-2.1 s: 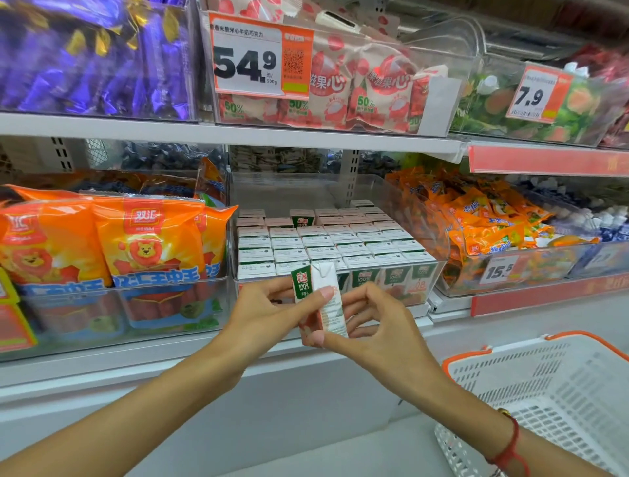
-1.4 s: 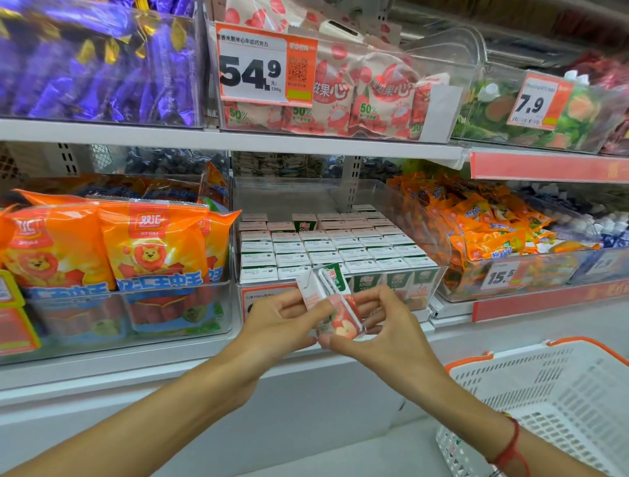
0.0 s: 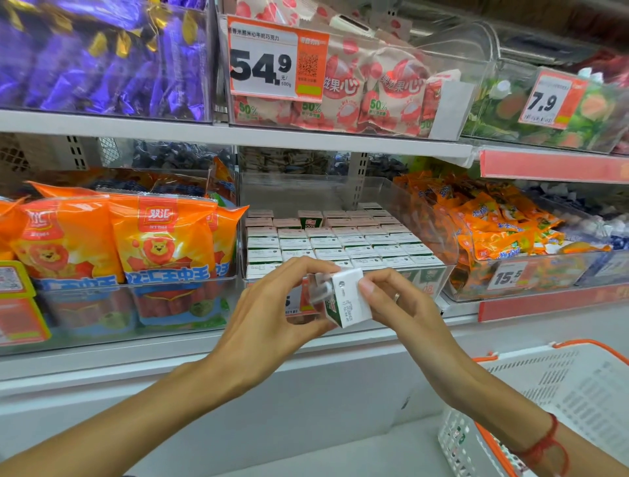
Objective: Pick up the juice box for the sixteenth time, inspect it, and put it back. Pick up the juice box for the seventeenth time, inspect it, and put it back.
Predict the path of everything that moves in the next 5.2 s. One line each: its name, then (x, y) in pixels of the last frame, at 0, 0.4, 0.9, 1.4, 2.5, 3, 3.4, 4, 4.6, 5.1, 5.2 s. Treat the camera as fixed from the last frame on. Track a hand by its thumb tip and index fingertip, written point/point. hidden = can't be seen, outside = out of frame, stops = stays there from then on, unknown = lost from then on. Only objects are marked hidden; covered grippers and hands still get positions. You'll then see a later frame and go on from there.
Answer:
small apple juice box: (340, 298) (324, 286) (328, 269) (331, 298) (320, 271) (330, 283) (327, 202) (316, 214) (315, 222) stops
left hand: (341, 318)/(340, 269) (336, 296)/(318, 260) (324, 260)/(324, 237) (323, 273)/(316, 307) (329, 274)/(326, 252) (341, 306)/(349, 252) (349, 216)/(336, 184) (321, 218)/(315, 197) (312, 215)/(312, 207) (313, 212)/(308, 209) (312, 202)/(309, 199)
right hand: (367, 289)/(351, 293) (333, 324)/(338, 255) (337, 311)/(342, 256) (353, 276)/(344, 302) (329, 309)/(335, 264) (347, 299)/(346, 262) (363, 256)/(363, 240) (374, 250)/(362, 250) stops

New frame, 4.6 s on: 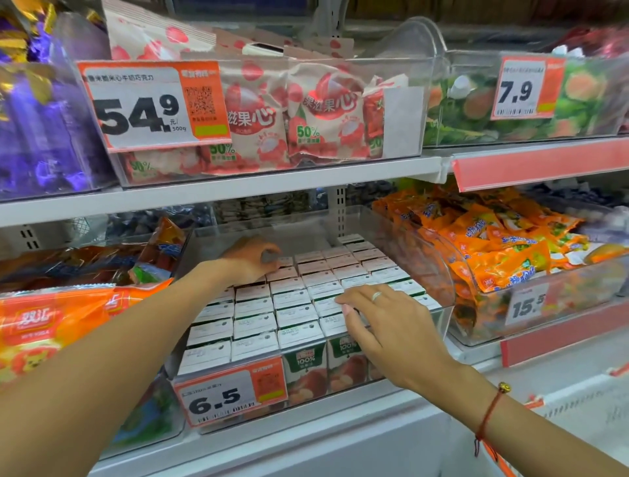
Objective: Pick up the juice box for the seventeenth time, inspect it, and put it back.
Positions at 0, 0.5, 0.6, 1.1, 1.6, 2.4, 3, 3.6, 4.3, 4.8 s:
small apple juice box: hidden (285, 257) (281, 254) (273, 259) (260, 456) (249, 401) (249, 411) (268, 411) (262, 405) (277, 408)
left hand: (280, 262)/(281, 251) (283, 258)/(280, 254) (279, 247)/(278, 242) (258, 229)/(262, 216) (248, 367)/(264, 357) (237, 372)/(240, 361) (247, 375)/(245, 356) (273, 392)/(265, 363) (257, 414)/(262, 349) (276, 410)/(274, 340)
right hand: (348, 304)/(337, 302) (349, 299)/(338, 301) (349, 300)/(340, 301) (341, 299)/(334, 292) (271, 384)/(255, 399) (262, 425)/(255, 396) (251, 432)/(266, 384) (236, 476)/(286, 392) (307, 379)/(288, 370) (317, 375)/(307, 339)

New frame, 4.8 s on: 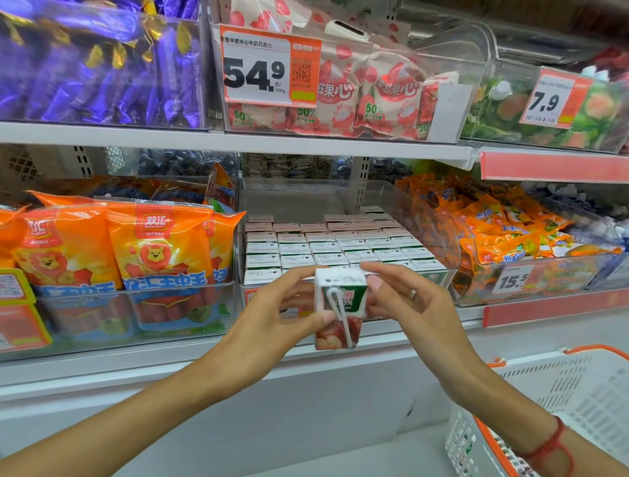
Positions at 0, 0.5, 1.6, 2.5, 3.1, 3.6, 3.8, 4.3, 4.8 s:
small apple juice box: (339, 306) (317, 306) (321, 319) (335, 286) (319, 279) (348, 236) (331, 195) (330, 195) (328, 213)
left hand: (330, 313)/(333, 267) (309, 273)/(306, 268) (342, 309)/(325, 292) (297, 287)/(316, 293) (324, 291)/(325, 267) (324, 240)/(326, 245) (316, 199)/(305, 206) (315, 203)/(314, 178) (311, 221)/(310, 212)
right hand: (371, 288)/(360, 267) (341, 313)/(335, 268) (346, 311)/(347, 277) (359, 310)/(367, 266) (351, 293)/(337, 281) (361, 277)/(345, 235) (364, 262)/(368, 236) (369, 257)/(361, 252) (370, 256)/(364, 257)

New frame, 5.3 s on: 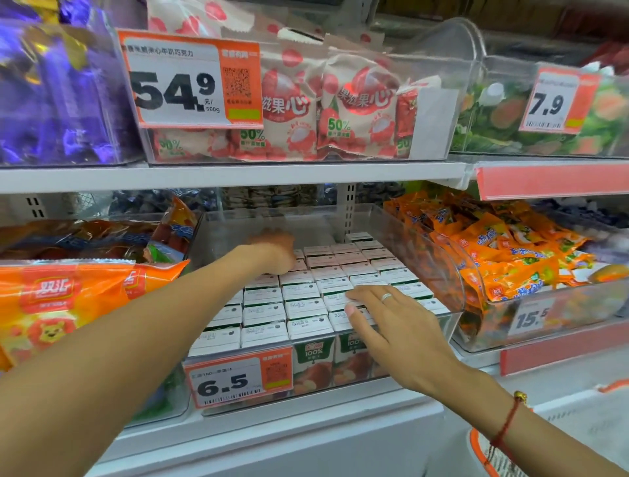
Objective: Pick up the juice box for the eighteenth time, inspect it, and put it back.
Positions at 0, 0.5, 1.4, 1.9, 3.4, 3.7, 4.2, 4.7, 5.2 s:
small apple juice box: (352, 356) (354, 343) (353, 313) (354, 391) (310, 387) (302, 395) (302, 416) (300, 389) (301, 382)
left hand: (291, 252)/(294, 241) (350, 322)/(350, 309) (356, 291)/(343, 273) (334, 344)/(343, 345) (295, 377)/(303, 357) (304, 387)/(299, 366) (287, 396)/(298, 377) (290, 393)/(282, 365) (276, 384)/(285, 352)
right hand: (349, 304)/(343, 293) (393, 340)/(382, 299) (397, 354)/(385, 303) (356, 381)/(341, 358) (314, 425)/(311, 362) (287, 447)/(304, 368) (307, 427)/(301, 389) (276, 468)/(313, 383) (296, 426)/(294, 387)

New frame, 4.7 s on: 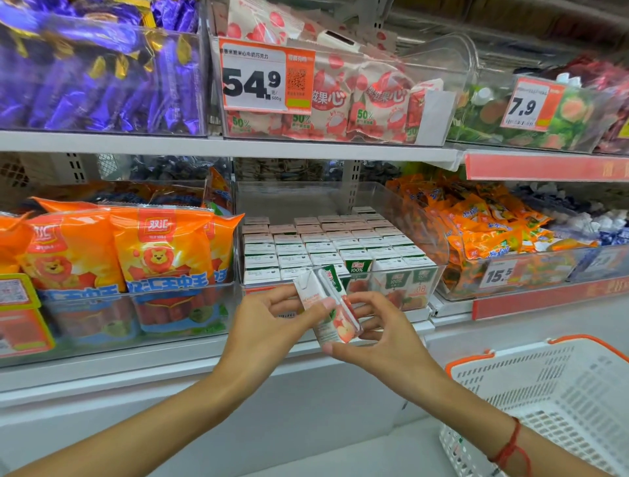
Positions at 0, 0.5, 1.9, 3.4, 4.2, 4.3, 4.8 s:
small apple juice box: (328, 308) (328, 302) (340, 304) (334, 310) (339, 295) (337, 308) (325, 272)
left hand: (329, 299)/(324, 282) (318, 295)/(324, 275) (323, 318)/(336, 271) (319, 287)/(320, 315) (337, 315)/(330, 273) (342, 317)/(329, 282) (329, 295)/(322, 249)
right hand: (318, 347)/(339, 300) (334, 318)/(327, 303) (366, 287)/(351, 287) (361, 284)/(344, 319) (345, 324)/(348, 280) (351, 319)/(349, 280) (352, 289)/(352, 246)

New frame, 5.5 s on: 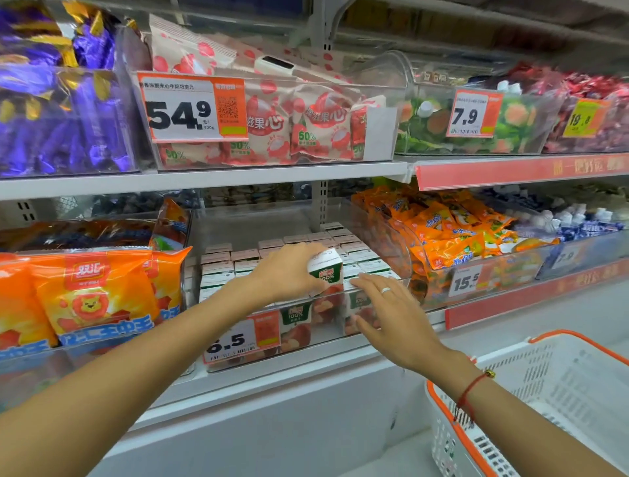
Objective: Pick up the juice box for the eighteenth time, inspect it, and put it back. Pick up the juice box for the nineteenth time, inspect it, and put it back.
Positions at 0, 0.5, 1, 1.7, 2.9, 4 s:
small apple juice box: (325, 277) (331, 317) (329, 309) stops
small apple juice box: (320, 282) (320, 282) (320, 275) (313, 246) (287, 329) (293, 326)
left hand: (327, 283)/(329, 260) (330, 287)/(326, 285) (319, 279)/(313, 268) (305, 223)/(296, 220) (278, 309)/(275, 299) (281, 306)/(285, 299)
right hand: (353, 314)/(350, 278) (353, 317)/(352, 279) (354, 316)/(351, 275) (359, 318)/(346, 273) (295, 345)/(299, 320) (298, 352)/(299, 328)

